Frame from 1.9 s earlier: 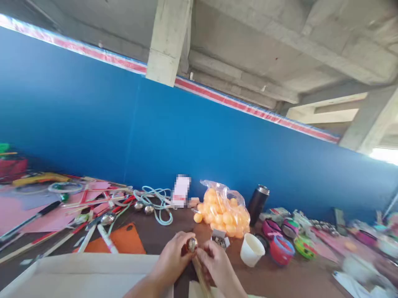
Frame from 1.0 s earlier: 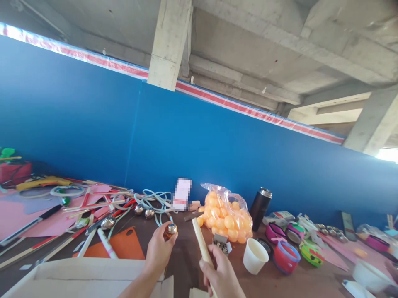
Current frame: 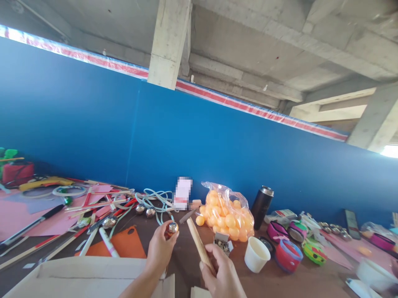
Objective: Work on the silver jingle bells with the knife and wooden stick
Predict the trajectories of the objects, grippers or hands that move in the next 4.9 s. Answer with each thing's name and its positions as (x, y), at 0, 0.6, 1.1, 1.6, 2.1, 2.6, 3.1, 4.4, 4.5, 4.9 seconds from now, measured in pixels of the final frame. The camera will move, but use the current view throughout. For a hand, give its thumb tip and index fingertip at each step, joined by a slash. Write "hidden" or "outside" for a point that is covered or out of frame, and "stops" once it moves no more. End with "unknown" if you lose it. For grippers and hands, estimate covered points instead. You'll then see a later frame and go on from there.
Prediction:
silver bell with orange base: (173, 228) (173, 229) (173, 231) (174, 231) (174, 231) (175, 230) (176, 232) (179, 234) stops
left hand: (177, 230)/(173, 224) (177, 232)/(174, 223) (176, 232)/(172, 224) (176, 233)/(173, 223) (176, 233)/(173, 224) (177, 233)/(174, 224) (177, 235)/(175, 225) (179, 238)/(180, 226) stops

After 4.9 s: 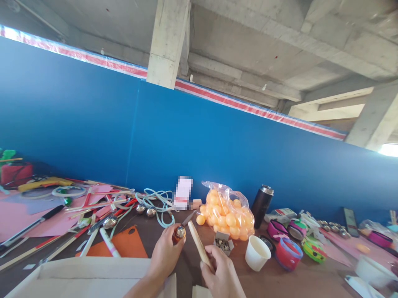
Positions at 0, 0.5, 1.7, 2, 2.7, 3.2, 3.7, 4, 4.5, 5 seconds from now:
silver bell with orange base: (180, 233) (181, 234) (174, 228) stops
small hammer with wooden handle: (200, 246) (197, 257) (199, 246) (198, 247) (198, 245) (195, 247) stops
left hand: (180, 238)/(181, 226) (182, 239)/(182, 228) (179, 230)/(175, 223) stops
right hand: (208, 265)/(203, 256) (206, 275)/(201, 271) (206, 264)/(202, 255) (205, 266)/(201, 256) (205, 267)/(201, 256) (205, 269)/(200, 259) stops

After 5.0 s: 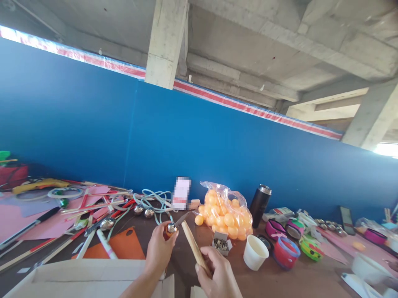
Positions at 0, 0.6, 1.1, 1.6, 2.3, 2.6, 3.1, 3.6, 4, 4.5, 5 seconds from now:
silver bell with orange base: (172, 229) (172, 229) (173, 230) (173, 230) (174, 232) (175, 234) (178, 237) stops
left hand: (177, 230)/(172, 224) (177, 231)/(172, 223) (177, 231)/(173, 224) (176, 232)/(173, 225) (177, 233)/(174, 227) (177, 237)/(175, 228) (181, 240)/(178, 238) stops

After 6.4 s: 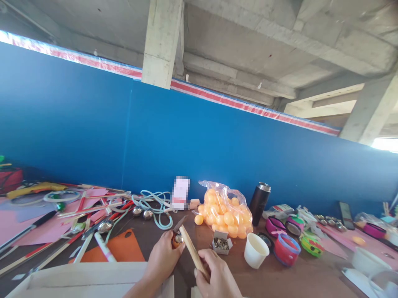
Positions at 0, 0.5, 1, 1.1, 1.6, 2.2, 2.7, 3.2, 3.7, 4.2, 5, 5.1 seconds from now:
silver bell with orange base: (178, 239) (173, 230) (173, 230) (172, 228) (172, 229) (171, 228) (170, 228) (169, 228) (169, 229) stops
small hammer with wooden handle: (193, 252) (202, 242) (195, 248) (195, 245) (194, 249) (192, 248) (194, 247) (192, 249) (191, 252) (196, 255) (198, 278) (198, 278)
left hand: (180, 242)/(178, 240) (176, 232)/(173, 225) (177, 231)/(172, 224) (177, 230)/(172, 224) (176, 230)/(172, 224) (176, 229)/(172, 224) (176, 229)/(172, 224) (176, 229)/(171, 224) (174, 231)/(171, 224) (174, 228)/(170, 223) (176, 230)/(172, 224) (176, 231)/(173, 224)
right hand: (205, 273)/(197, 262) (207, 259)/(205, 248) (205, 267)/(200, 256) (205, 267)/(200, 255) (204, 269)/(199, 259) (203, 270)/(198, 260) (204, 271)/(198, 259) (204, 271)/(198, 261) (203, 274)/(197, 263) (206, 274)/(202, 272) (229, 239)/(226, 241) (228, 241)/(225, 243)

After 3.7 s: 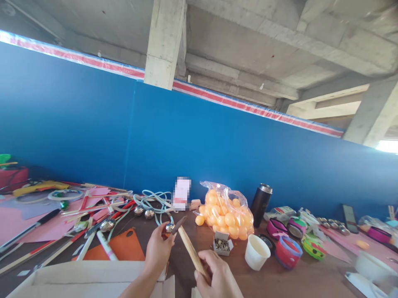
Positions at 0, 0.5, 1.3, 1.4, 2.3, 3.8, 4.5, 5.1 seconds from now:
silver bell with orange base: (170, 229) (170, 228) (172, 228) (173, 228) (175, 230) (183, 234) (194, 246) (195, 248)
small hammer with wooden handle: (192, 252) (196, 255) (199, 281) stops
left hand: (175, 231)/(171, 224) (175, 228)/(170, 223) (176, 230)/(172, 224) (177, 231)/(173, 225) (179, 233)/(175, 225) (186, 237)/(183, 226) (198, 254)/(197, 236) (196, 257)/(197, 239)
right hand: (203, 274)/(198, 264) (206, 274)/(202, 273) (229, 240)/(226, 242) (228, 242)/(225, 244) (225, 245)/(223, 248) (212, 239)/(210, 239) (203, 247)/(200, 250) (202, 249)/(201, 253)

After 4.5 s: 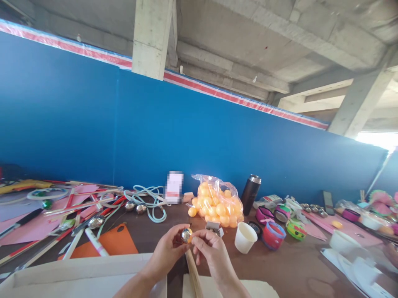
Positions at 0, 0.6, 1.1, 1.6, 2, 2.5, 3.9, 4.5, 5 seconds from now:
silver bell with orange base: (187, 236) (187, 238) (187, 240) (188, 240) (188, 240) (187, 241) (184, 232) (164, 221) (165, 221)
small hammer with wooden handle: (193, 272) (193, 272) (193, 272) (193, 272) (193, 272) (193, 272) (184, 259) (187, 233) (180, 238)
left hand: (191, 243)/(190, 227) (189, 246)/(190, 229) (189, 248)/(192, 233) (187, 250)/(193, 234) (189, 250)/(193, 236) (186, 251)/(192, 242) (186, 238)/(187, 222) (170, 223)/(167, 218) (170, 222)/(168, 217)
right hand: (195, 236)/(193, 239) (194, 238)/(193, 243) (194, 239)/(195, 244) (196, 239)/(197, 247) (195, 240)/(198, 247) (193, 240)/(195, 246) (191, 268)/(196, 261) (192, 253)/(193, 248) (191, 258)/(189, 248)

